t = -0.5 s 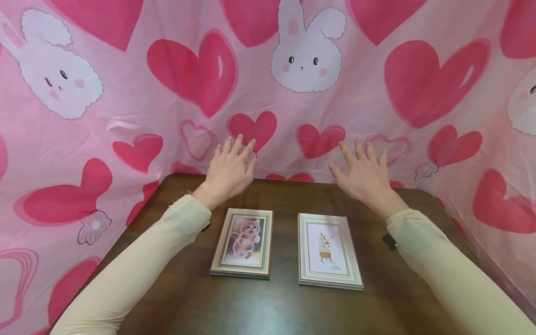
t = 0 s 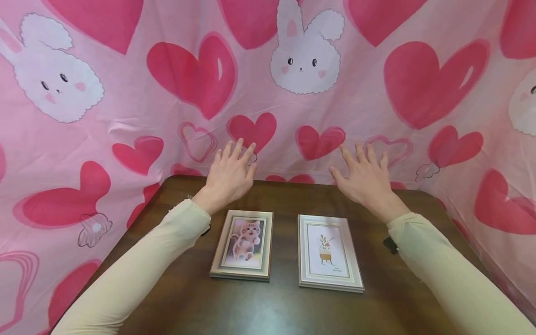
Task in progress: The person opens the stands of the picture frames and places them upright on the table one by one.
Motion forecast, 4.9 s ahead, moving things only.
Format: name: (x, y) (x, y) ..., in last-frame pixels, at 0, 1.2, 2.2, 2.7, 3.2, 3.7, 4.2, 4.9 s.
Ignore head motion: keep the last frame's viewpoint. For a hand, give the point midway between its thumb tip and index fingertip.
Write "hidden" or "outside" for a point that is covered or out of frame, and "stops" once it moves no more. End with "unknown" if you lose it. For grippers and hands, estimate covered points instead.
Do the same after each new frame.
left hand: (256, 154) (261, 160) (264, 169) (268, 172) (271, 175) (274, 177) (274, 181) (278, 187)

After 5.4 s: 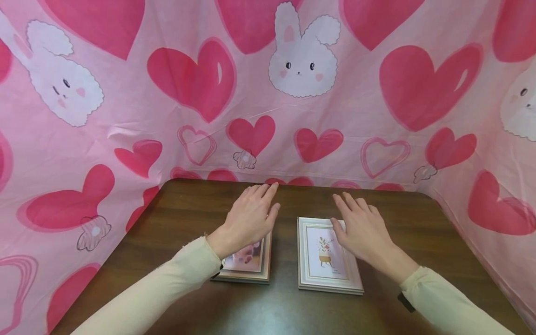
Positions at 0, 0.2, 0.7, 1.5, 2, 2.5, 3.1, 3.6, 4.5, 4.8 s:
left hand: (278, 196) (279, 197) (283, 202) (292, 219) (297, 229) (303, 242) (304, 248) stops
right hand: (335, 209) (337, 211) (337, 221) (336, 231) (343, 238) (347, 247) (350, 255) stops

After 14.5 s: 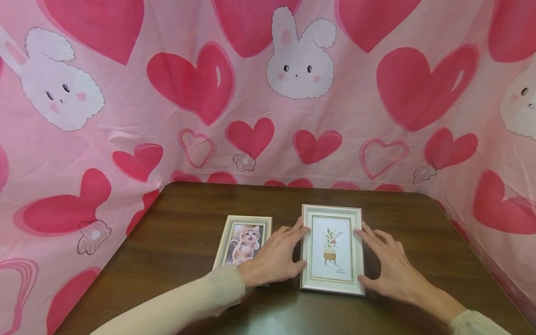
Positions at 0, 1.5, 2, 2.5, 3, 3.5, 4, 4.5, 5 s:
left hand: (310, 248) (310, 239) (309, 238) (307, 238) (308, 237) (309, 238) stops
right hand: (358, 257) (359, 254) (362, 251) (363, 251) (365, 250) (365, 245) (368, 239) stops

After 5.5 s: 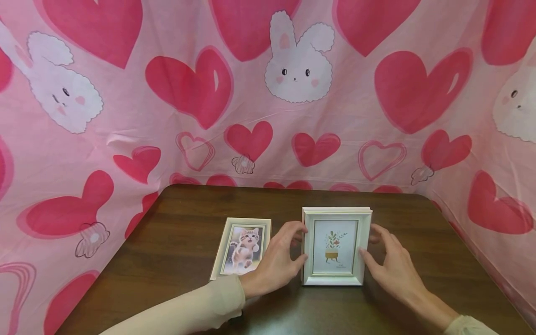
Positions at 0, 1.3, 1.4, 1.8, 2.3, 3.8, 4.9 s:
white picture frame with plant print: (335, 247) (336, 248) (337, 248) (337, 248) (336, 250) (341, 257) (345, 260)
left hand: (310, 246) (307, 239) (307, 240) (307, 241) (307, 244) (315, 262) (321, 268)

